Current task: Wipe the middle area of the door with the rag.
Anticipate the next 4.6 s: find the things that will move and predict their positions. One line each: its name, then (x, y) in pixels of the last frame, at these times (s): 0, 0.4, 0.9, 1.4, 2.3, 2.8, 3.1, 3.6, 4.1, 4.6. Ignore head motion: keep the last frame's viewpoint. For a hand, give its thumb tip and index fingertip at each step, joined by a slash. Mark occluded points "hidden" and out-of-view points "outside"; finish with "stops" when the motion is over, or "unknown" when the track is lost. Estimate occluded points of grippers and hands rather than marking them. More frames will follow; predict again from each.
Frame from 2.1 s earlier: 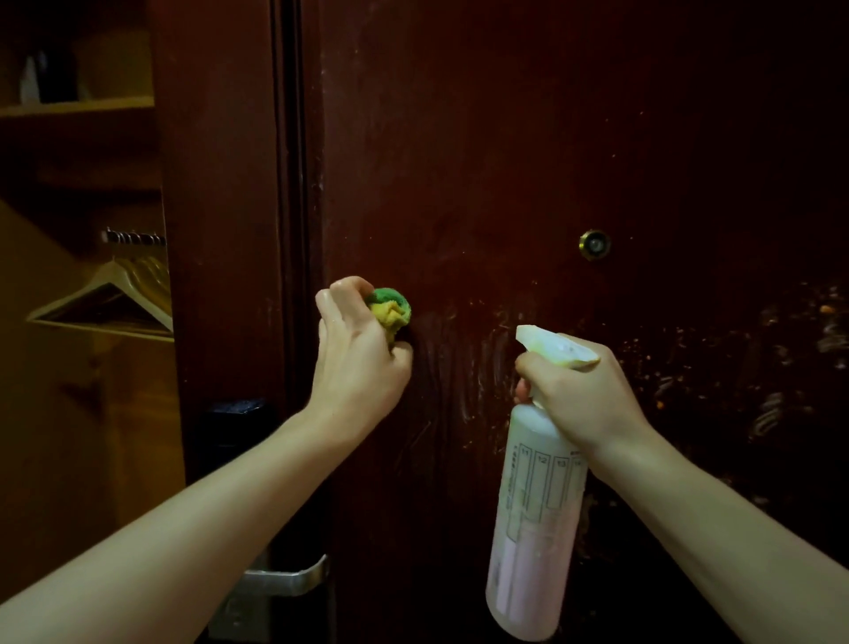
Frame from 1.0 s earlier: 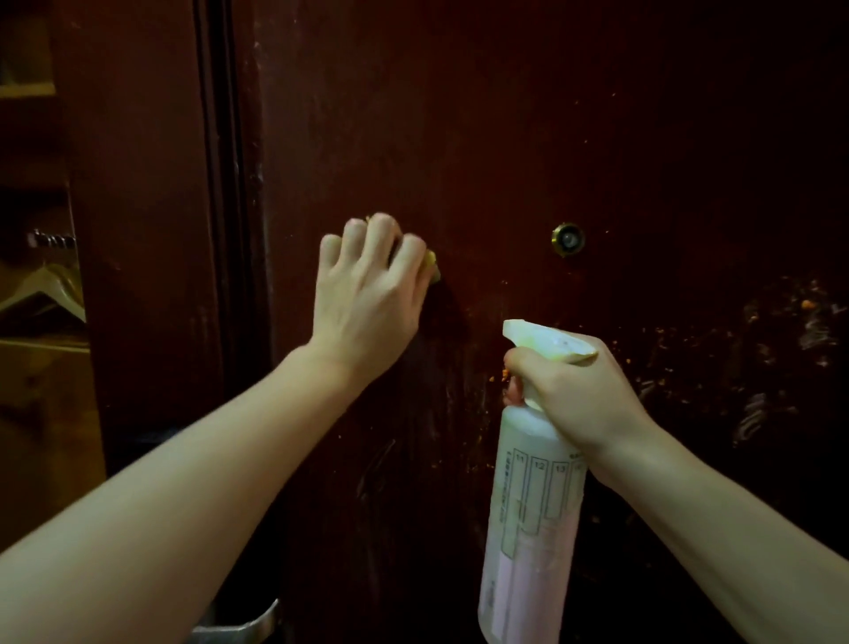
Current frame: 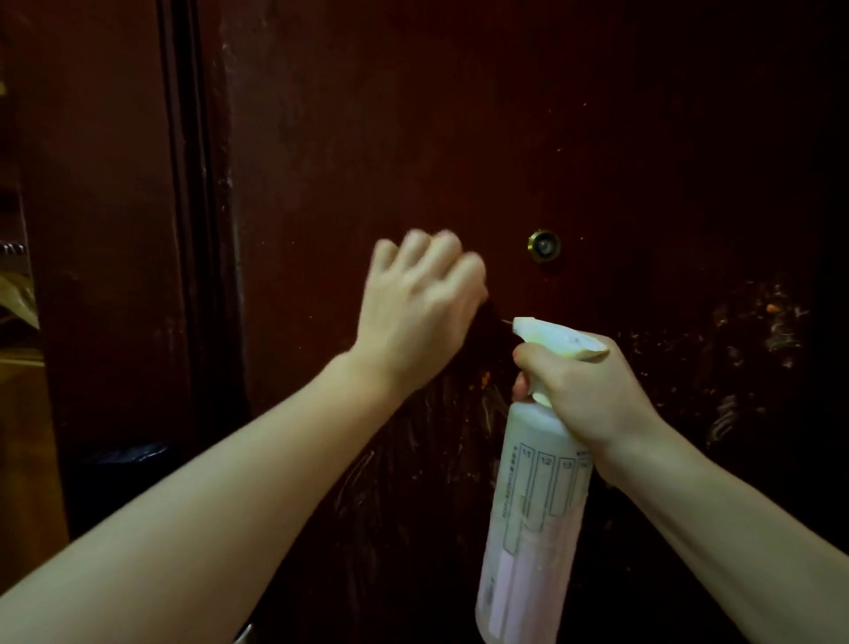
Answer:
yellow-green rag: (478, 275) (495, 277) (524, 352) hidden hidden (664, 276) (665, 262) (672, 231) (693, 225) hidden
white spray bottle with pink liquid: (540, 491) (583, 506) (614, 516) (642, 510) (729, 489) (788, 493) (797, 485) (825, 483) (843, 482) outside
left hand: (473, 277)/(456, 282) (485, 263)/(469, 261) (520, 330)/(500, 333) (546, 306)/(528, 306) (613, 265)/(591, 275) (654, 258)/(632, 267) (658, 251)/(634, 256) (675, 227)/(651, 220) (690, 216)/(667, 218) (729, 235)/(708, 237)
right hand: (514, 355)/(522, 379) (549, 362)/(557, 386) (582, 375)/(593, 402) (610, 371)/(616, 393) (675, 360)/(683, 378) (720, 369)/(718, 372) (749, 358)/(752, 371) (766, 354)/(758, 362) (786, 357)/(789, 374) (811, 357)/(824, 375)

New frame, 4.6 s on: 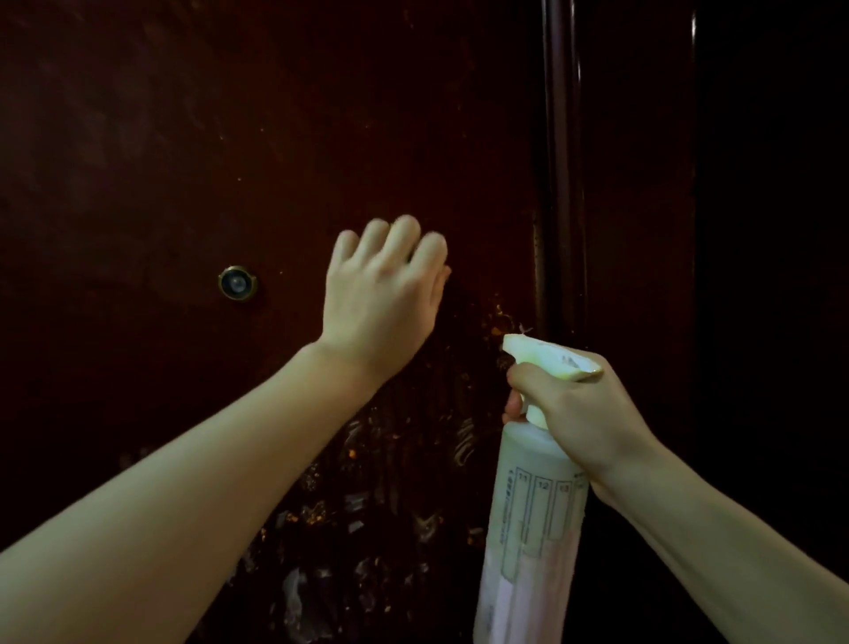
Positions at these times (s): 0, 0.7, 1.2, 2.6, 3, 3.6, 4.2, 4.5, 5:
yellow-green rag: hidden hidden hidden hidden hidden (452, 327) (182, 452) (61, 517) outside
white spray bottle with pink liquid: (535, 507) (549, 502) (539, 508) (574, 503) (585, 506) (540, 525) (303, 617) outside outside
left hand: (435, 259)/(420, 261) (436, 246)/(419, 243) (445, 284)/(426, 288) (503, 269)/(487, 262) (516, 251)/(501, 239) (457, 323)/(451, 303) (230, 426)/(163, 471) (76, 476)/(25, 547) outside
right hand: (506, 379)/(510, 399) (518, 374)/(520, 394) (508, 379)/(516, 401) (540, 375)/(538, 380) (544, 381)/(540, 384) (496, 393)/(493, 391) (246, 471)/(282, 477) (135, 525)/(152, 536) (35, 598)/(75, 600)

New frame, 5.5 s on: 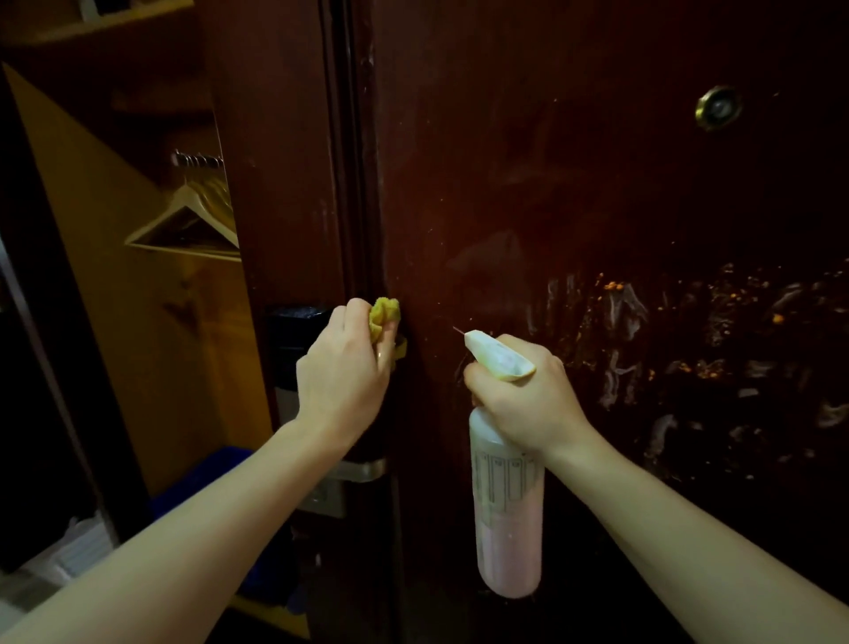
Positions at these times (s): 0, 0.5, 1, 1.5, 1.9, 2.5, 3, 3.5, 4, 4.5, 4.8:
yellow-green rag: (385, 323) (402, 349) (419, 373) (429, 345) (433, 334) (429, 324) (440, 317) (470, 320) (525, 368) (546, 314) (549, 310)
white spray bottle with pink liquid: (507, 471) (519, 481) (524, 492) (529, 502) (532, 492) (515, 500) (544, 480) (578, 482) (599, 485) (628, 458) (633, 454)
left hand: (392, 314)/(371, 329) (402, 298)/(380, 289) (407, 301)/(409, 302) (416, 333)/(410, 292) (426, 302)/(414, 281) (416, 322)/(421, 291) (454, 306)/(431, 289) (462, 304)/(448, 290) (514, 346)/(510, 343) (549, 282)/(529, 282) (546, 279)/(528, 282)
right hand: (473, 370)/(497, 387) (496, 375)/(513, 391) (492, 381)/(505, 394) (501, 388)/(519, 410) (513, 386)/(528, 405) (484, 389)/(501, 403) (530, 360)/(544, 377) (569, 363)/(580, 384) (597, 364)/(601, 382) (619, 339)/(622, 352) (629, 330)/(632, 348)

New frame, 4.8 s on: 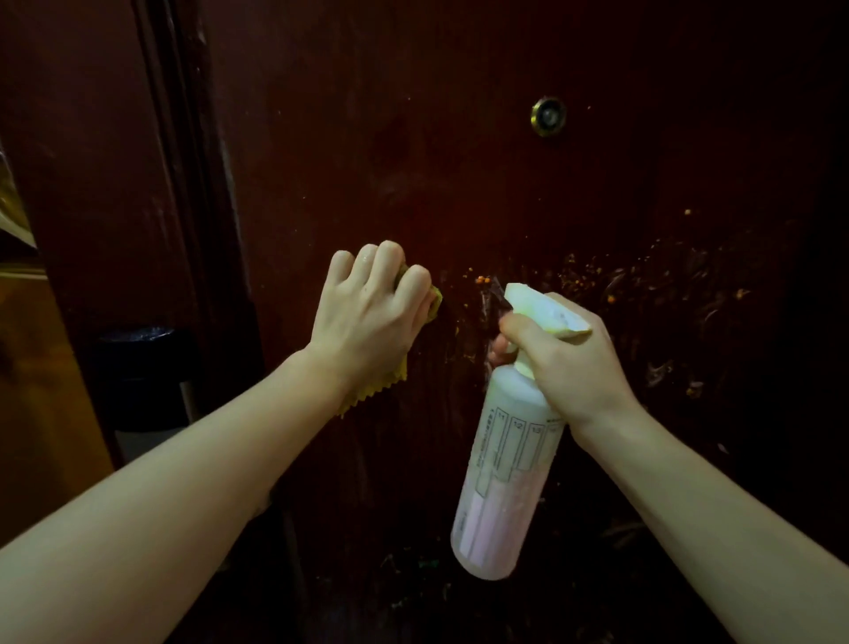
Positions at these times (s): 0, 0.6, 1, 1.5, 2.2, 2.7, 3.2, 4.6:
yellow-green rag: (427, 309) (431, 303) (424, 398) (425, 397) (478, 360) (471, 374) (500, 367) (551, 311)
white spray bottle with pink liquid: (511, 438) (527, 441) (534, 447) (544, 462) (593, 441) (611, 455) (623, 447) (661, 429)
left hand: (421, 278)/(403, 282) (428, 271)/(406, 272) (471, 311)/(467, 309) (477, 315)/(467, 315) (528, 258)/(516, 258) (527, 283)/(512, 279) (555, 275)/(541, 274) (596, 205)/(576, 205)
right hand: (497, 321)/(502, 338) (512, 325)/(522, 343) (527, 333)/(530, 348) (527, 343)/(539, 367) (585, 324)/(584, 337) (604, 334)/(605, 352) (619, 333)/(622, 350) (651, 313)/(656, 332)

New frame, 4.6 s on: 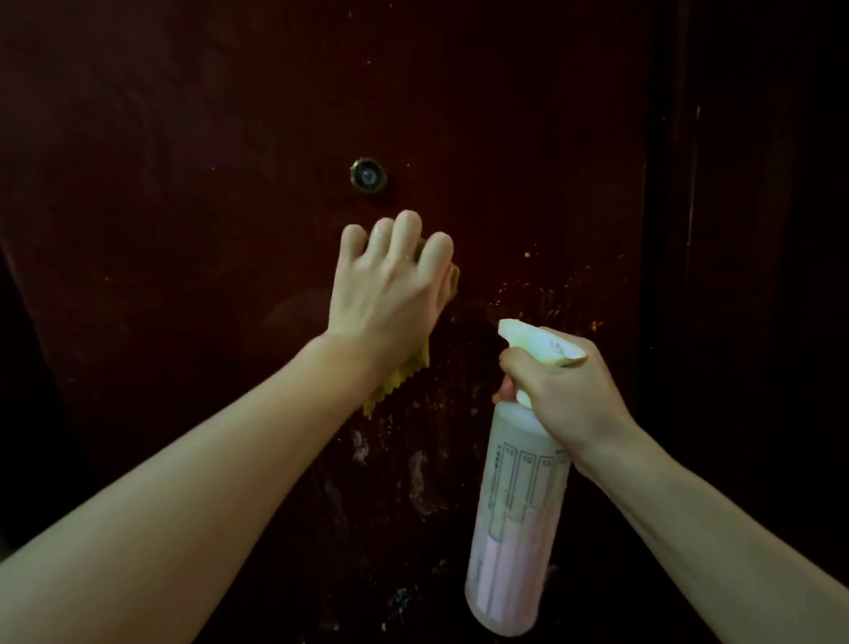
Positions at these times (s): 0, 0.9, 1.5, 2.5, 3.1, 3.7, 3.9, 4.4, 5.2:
yellow-green rag: (407, 367) (423, 402) (426, 402) (458, 335) (444, 361) (452, 292) (485, 341) (506, 345) (558, 321)
white spray bottle with pink liquid: (520, 482) (562, 472) (560, 461) (595, 436) (591, 410) (599, 437) (605, 435) (631, 436) (663, 427)
left hand: (435, 255)/(418, 257) (470, 299)/(454, 297) (467, 301)/(449, 301) (487, 224)/(467, 226) (476, 259)/(454, 261) (458, 183)/(436, 179) (510, 232)/(498, 231) (531, 234)/(514, 236) (589, 213)/(573, 206)
right hand: (502, 359)/(509, 377) (535, 349)/(534, 355) (532, 335)/(537, 353) (567, 327)/(571, 340) (553, 287)/(558, 307) (562, 316)/(574, 336) (576, 320)/(579, 334) (598, 317)/(604, 336) (639, 313)/(633, 313)

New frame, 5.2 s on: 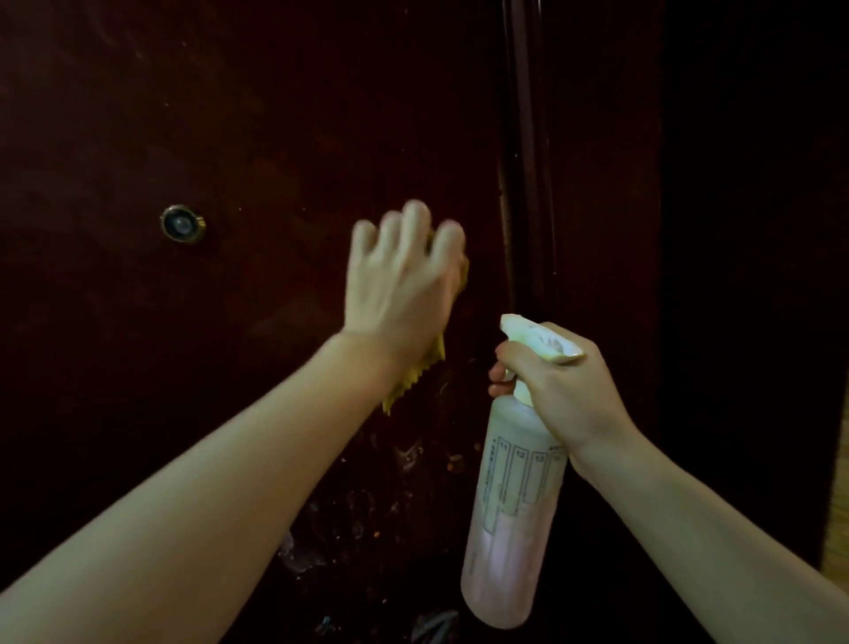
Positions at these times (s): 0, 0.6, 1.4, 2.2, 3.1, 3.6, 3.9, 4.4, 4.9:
yellow-green rag: (423, 361) (442, 419) (295, 523) (21, 600) outside outside outside outside (34, 574)
white spray bottle with pink liquid: (517, 475) (550, 479) (416, 560) outside outside outside outside outside outside
left hand: (445, 248)/(430, 241) (496, 319)/(482, 314) (333, 358)/(317, 401) outside outside outside outside outside (11, 524)/outside
right hand: (496, 352)/(494, 351) (533, 357)/(528, 353) (371, 441)/(373, 439) (146, 609)/(152, 603) (51, 635)/(72, 641) (54, 626)/(62, 636) (82, 612)/(91, 630) (66, 617)/(77, 631) (148, 598)/(162, 617)

